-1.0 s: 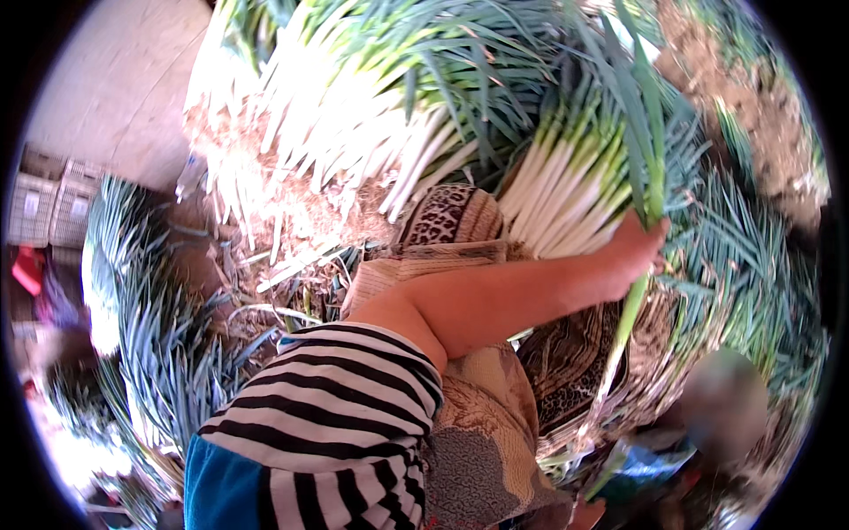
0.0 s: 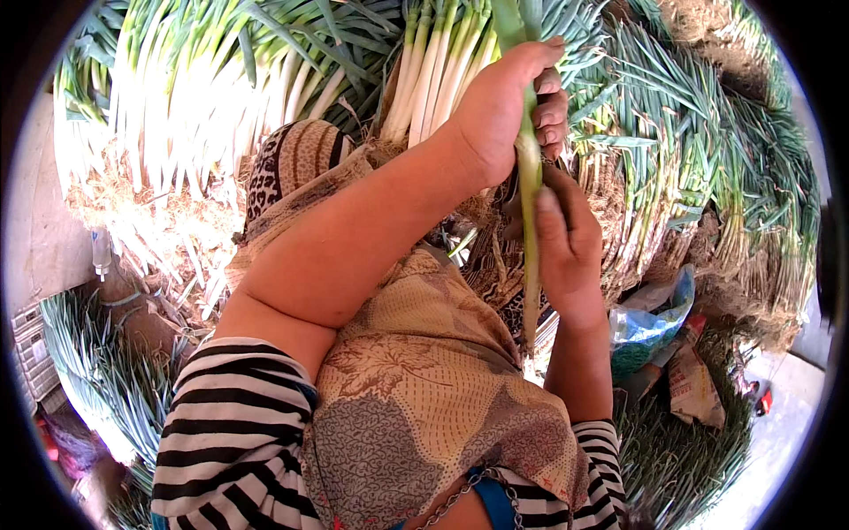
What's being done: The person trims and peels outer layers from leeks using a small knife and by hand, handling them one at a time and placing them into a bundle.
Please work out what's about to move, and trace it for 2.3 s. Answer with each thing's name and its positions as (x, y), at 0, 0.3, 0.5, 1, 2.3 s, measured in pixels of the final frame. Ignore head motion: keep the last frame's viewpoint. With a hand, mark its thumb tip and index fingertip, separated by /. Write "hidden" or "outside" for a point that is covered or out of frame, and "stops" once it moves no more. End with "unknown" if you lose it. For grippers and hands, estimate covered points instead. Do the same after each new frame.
long leek with green leaves: (528, 146) (520, 150) (516, 147) (472, 113) (550, 57)
left hand: (558, 46)/(532, 93) (550, 52)/(530, 102) (554, 68)/(529, 118) outside/(440, 30) (580, 15)/(554, 7)
right hand: (536, 196)/(530, 180) (529, 198)/(527, 180) (522, 203)/(507, 201) (611, 257)/(607, 265) (464, 172)/(465, 176)

